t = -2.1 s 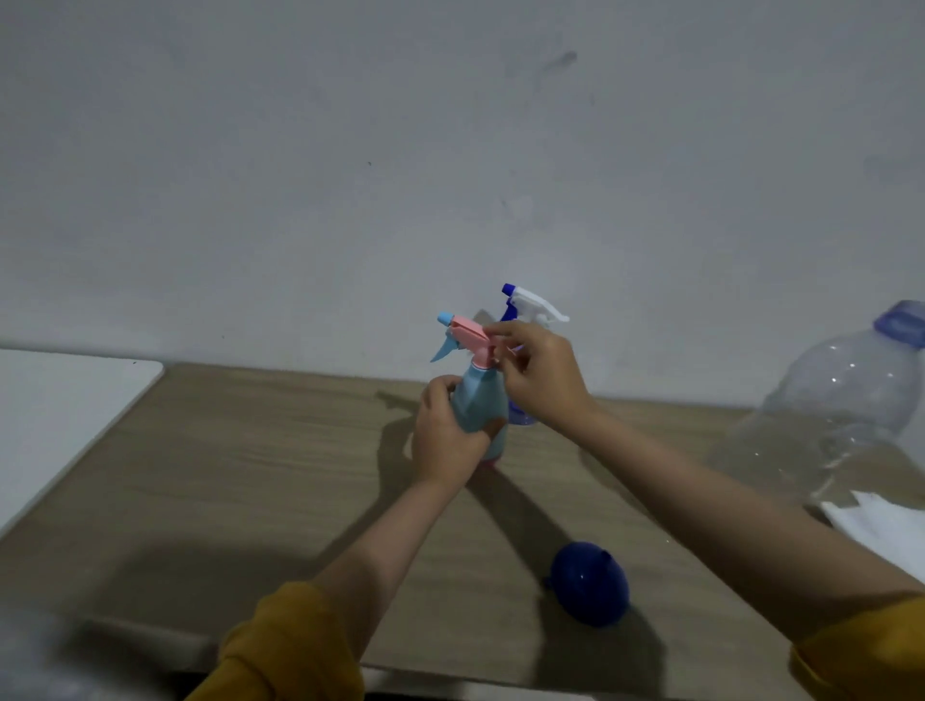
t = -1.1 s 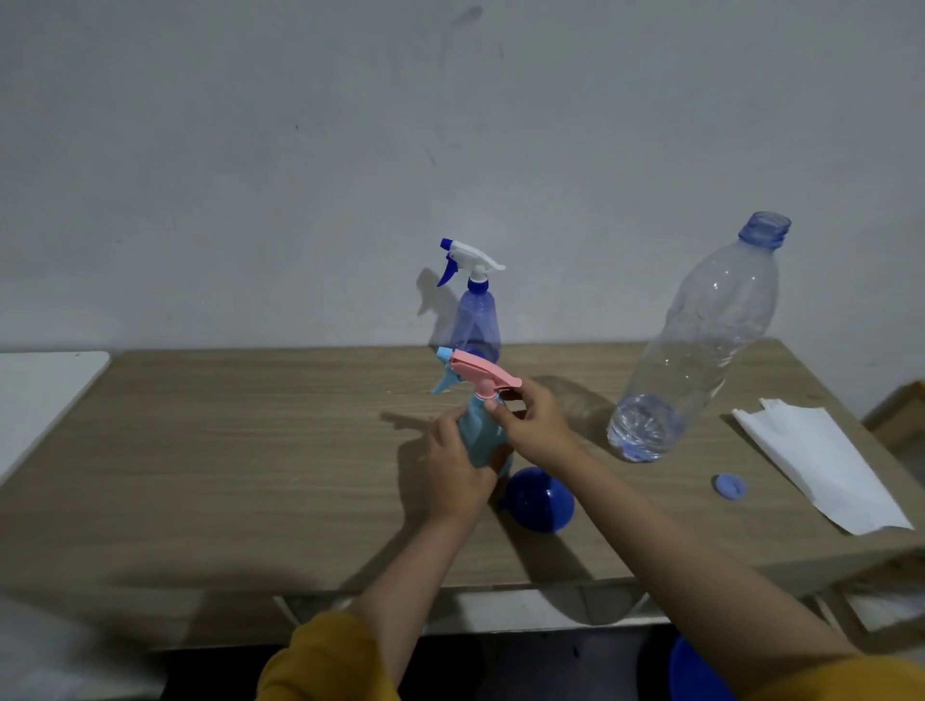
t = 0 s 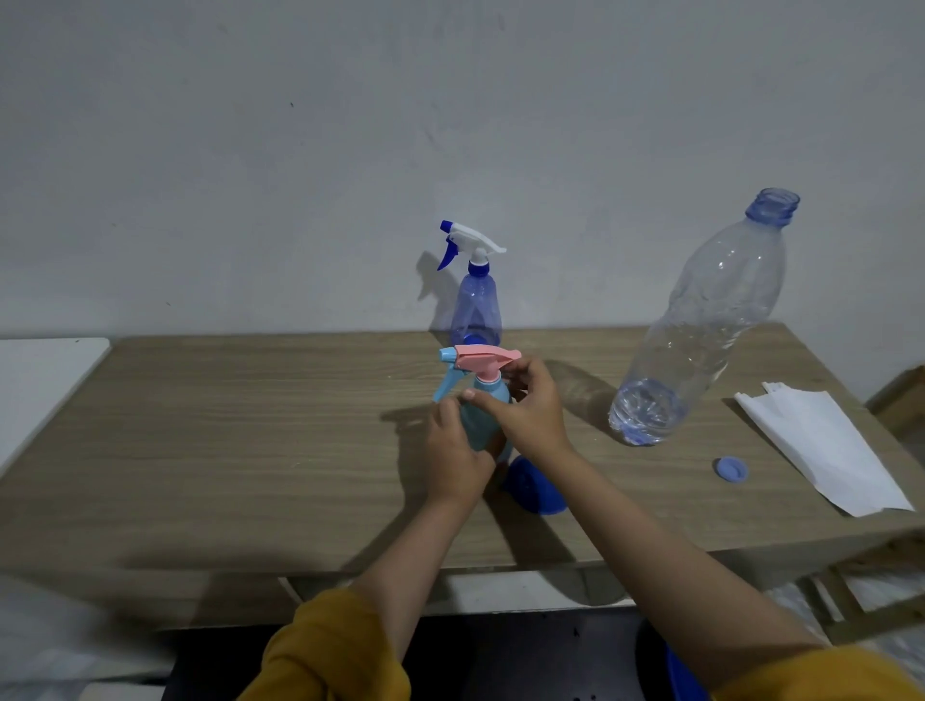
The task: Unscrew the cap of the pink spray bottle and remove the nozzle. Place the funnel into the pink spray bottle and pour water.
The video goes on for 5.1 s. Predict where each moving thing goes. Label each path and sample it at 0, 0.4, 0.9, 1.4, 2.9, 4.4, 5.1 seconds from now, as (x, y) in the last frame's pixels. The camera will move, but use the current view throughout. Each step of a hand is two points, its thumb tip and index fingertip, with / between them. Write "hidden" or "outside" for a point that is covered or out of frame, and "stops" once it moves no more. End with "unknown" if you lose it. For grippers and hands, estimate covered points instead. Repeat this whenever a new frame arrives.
pink spray nozzle with blue trigger: (480, 360) (479, 359) (480, 357) (477, 356) (521, 242) (539, 405) (539, 405)
blue funnel: (535, 487) (535, 487) (535, 487) (535, 487) (535, 487) (541, 481) (551, 359)
left hand: (491, 445)/(465, 405) (494, 442)/(466, 403) (484, 440)/(464, 403) (490, 436)/(463, 403) (509, 437)/(467, 403) stops
right hand: (468, 390)/(496, 368) (471, 390)/(497, 370) (476, 388)/(492, 371) (484, 383)/(480, 364) (515, 284)/(518, 276) (532, 480)/(524, 434) (572, 377)/(591, 379)

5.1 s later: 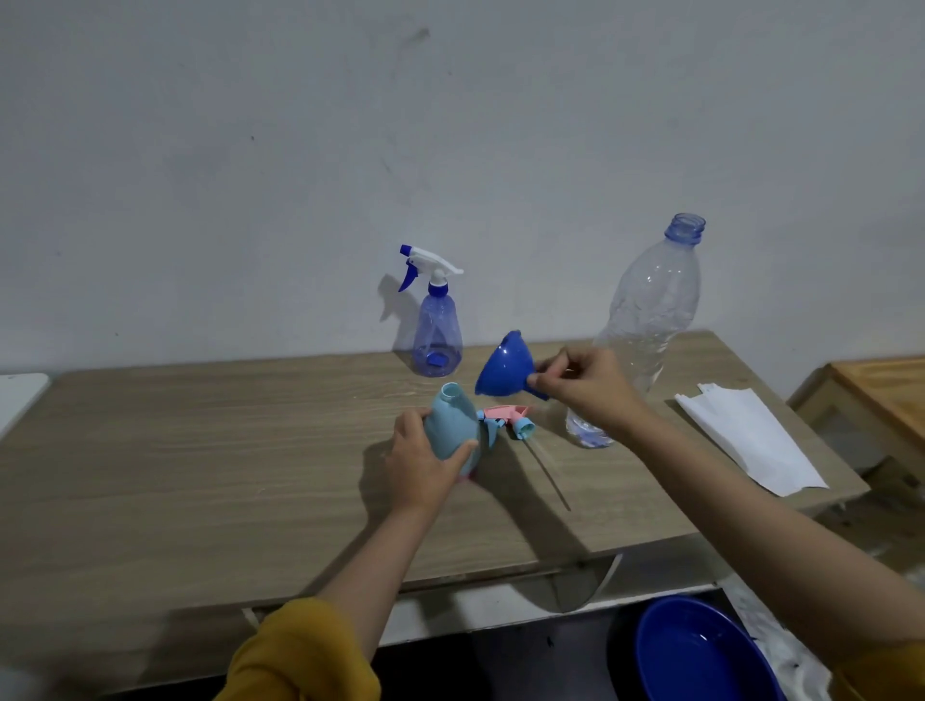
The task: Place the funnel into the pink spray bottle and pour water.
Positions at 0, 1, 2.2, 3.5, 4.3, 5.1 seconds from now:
light blue spray bottle with pink base: (452, 428) (453, 428) (454, 432) (470, 444) stops
blue funnel: (509, 369) (463, 341) (454, 372) (453, 370) (458, 371) (461, 371)
large clear plastic water bottle: (642, 325) (642, 325) (642, 325) (650, 413) (657, 410) (666, 418)
left hand: (476, 444)/(429, 420) (472, 441)/(429, 418) (472, 442)/(427, 422) (489, 385)/(426, 353) (492, 388)/(434, 346) (494, 390)/(439, 346)
right hand: (529, 384)/(546, 385) (478, 371)/(486, 364) (515, 388)/(509, 366) (561, 384)/(532, 286) (564, 413)/(495, 348) (565, 412)/(505, 336)

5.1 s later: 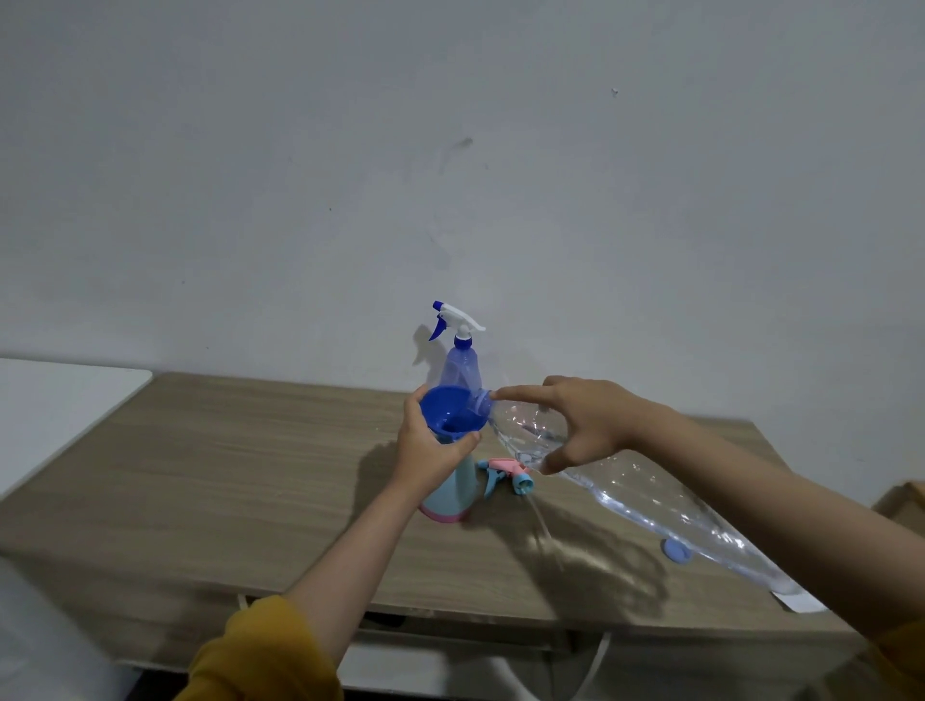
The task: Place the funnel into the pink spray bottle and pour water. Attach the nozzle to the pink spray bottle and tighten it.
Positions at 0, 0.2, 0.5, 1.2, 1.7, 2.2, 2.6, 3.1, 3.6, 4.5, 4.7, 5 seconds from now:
light blue spray bottle with pink base: (451, 484) (451, 483) (451, 482) (454, 480) (447, 473) stops
pink spray nozzle with blue trigger: (506, 470) (506, 470) (506, 470) (506, 470) (506, 470) (506, 470) (506, 470) (506, 470) (507, 468) (506, 359) (506, 326) (507, 299)
blue funnel: (454, 412) (453, 411) (453, 412) (452, 410) (440, 404) (464, 390) (511, 475) (487, 542) stops
large clear plastic water bottle: (636, 486) (605, 473) (602, 424) (597, 396) stops
left hand: (480, 433)/(439, 387) (480, 436)/(439, 389) (480, 434)/(437, 388) (482, 434)/(421, 383) (473, 466)/(433, 424) (467, 473)/(442, 442) stops
right hand: (539, 463)/(492, 385) (526, 444)/(500, 353) (553, 393)/(572, 300) (579, 389)/(654, 332) (419, 416)/(430, 353) (438, 397)/(441, 357) (507, 475)/(536, 463) (461, 559)/(505, 529) (517, 458)/(527, 442) (503, 379)/(513, 340) (492, 357)/(512, 325) (481, 336)/(512, 309)

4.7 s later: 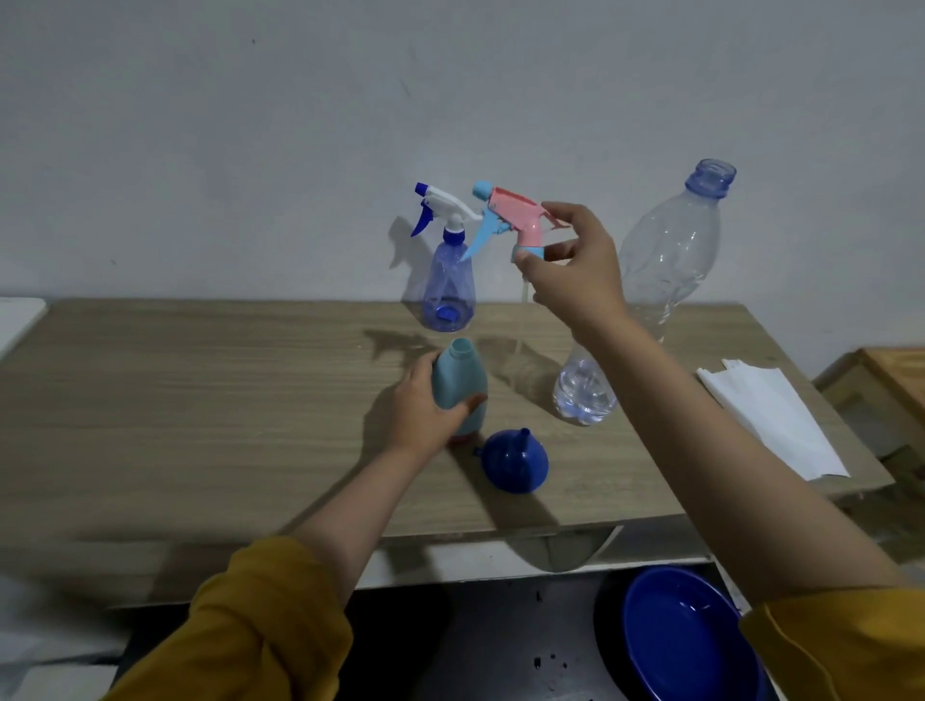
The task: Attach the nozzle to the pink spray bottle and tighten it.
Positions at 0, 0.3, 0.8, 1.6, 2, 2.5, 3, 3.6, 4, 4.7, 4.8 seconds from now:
pink spray nozzle with blue trigger: (516, 212) (523, 174) (509, 184) (457, 319) (473, 316) stops
left hand: (484, 394)/(444, 351) (485, 396)/(444, 357) (487, 394)/(444, 356) (473, 398)/(443, 353) (482, 394)/(445, 353) (473, 397)/(444, 356) (480, 398)/(443, 355) (480, 398)/(443, 358) (478, 398)/(442, 356) (460, 374)/(449, 358) (459, 382)/(445, 356)
right hand: (519, 253)/(540, 208) (512, 225)/(552, 184) (497, 239)/(537, 197) (451, 358)/(475, 317) (451, 361)/(472, 345) (450, 357)/(468, 339) (450, 356)/(470, 336) (446, 352)/(468, 342) (443, 350)/(465, 342) (442, 352)/(467, 344) (441, 352)/(495, 339)

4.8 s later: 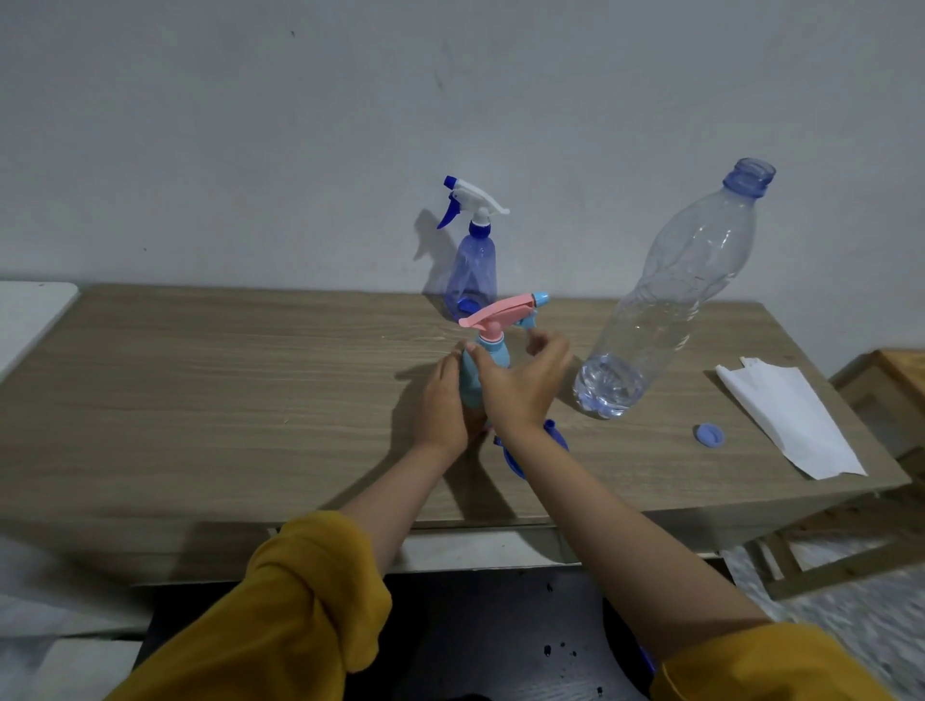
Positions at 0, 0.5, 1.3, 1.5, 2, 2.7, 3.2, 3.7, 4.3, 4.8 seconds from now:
light blue spray bottle with pink base: (478, 377) (456, 390) (437, 539) (387, 560) (455, 539) (424, 416) (399, 337) (384, 277) stops
pink spray nozzle with blue trigger: (503, 312) (488, 304) (359, 444) (291, 470) (393, 434) (409, 296) (385, 207) (363, 188) (364, 208) (372, 205)
left hand: (486, 373)/(472, 348) (403, 431)/(345, 385) (297, 525)/(197, 480) (281, 550)/(196, 528) (290, 540)/(185, 498) (432, 461)/(366, 391) (424, 362)/(354, 293) (401, 288)/(352, 247) (396, 291)/(360, 257) (419, 306)/(377, 277)
right hand: (471, 343)/(523, 332) (459, 324)/(474, 294) (348, 469)/(346, 475) (297, 511)/(283, 492) (386, 477)/(372, 446) (389, 336)/(378, 307) (371, 245)/(375, 175) (368, 207)/(365, 175) (372, 217)/(368, 199) (437, 266)/(432, 243)

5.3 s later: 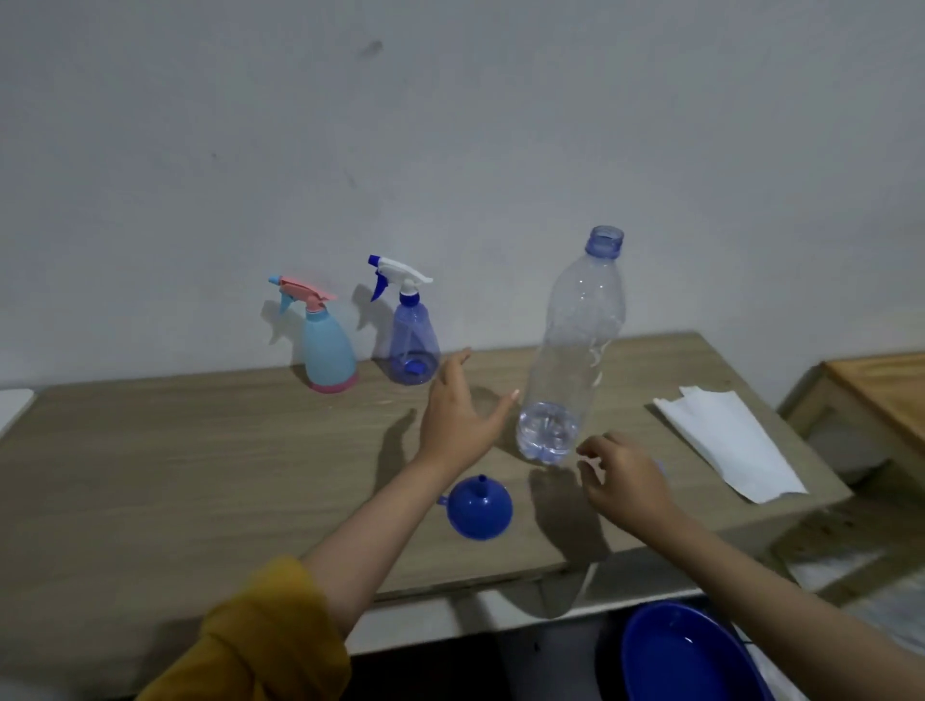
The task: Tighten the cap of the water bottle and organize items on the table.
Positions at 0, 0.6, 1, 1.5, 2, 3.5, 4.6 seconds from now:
blue funnel: (478, 507) (478, 507) (478, 507) (478, 507) (478, 507) (478, 507) (481, 396)
large clear plastic water bottle: (572, 347) (576, 351) (574, 351) (570, 351) (573, 352) (568, 347) (574, 276)
small light blue bottle cap: (644, 450) (639, 427) (640, 218) (593, 233) (588, 236) (581, 236) (607, 169)
left hand: (518, 391)/(469, 347) (637, 326)/(553, 270) (624, 321)/(554, 269) (623, 319)/(551, 271) (627, 321)/(553, 273) (583, 410)/(502, 354) (501, 405)/(471, 374)
right hand: (583, 465)/(579, 455) (631, 432)/(626, 421) (647, 224)/(657, 214) (600, 240)/(608, 230) (590, 245)/(591, 226) (597, 333)/(607, 295) (532, 335)/(584, 304)

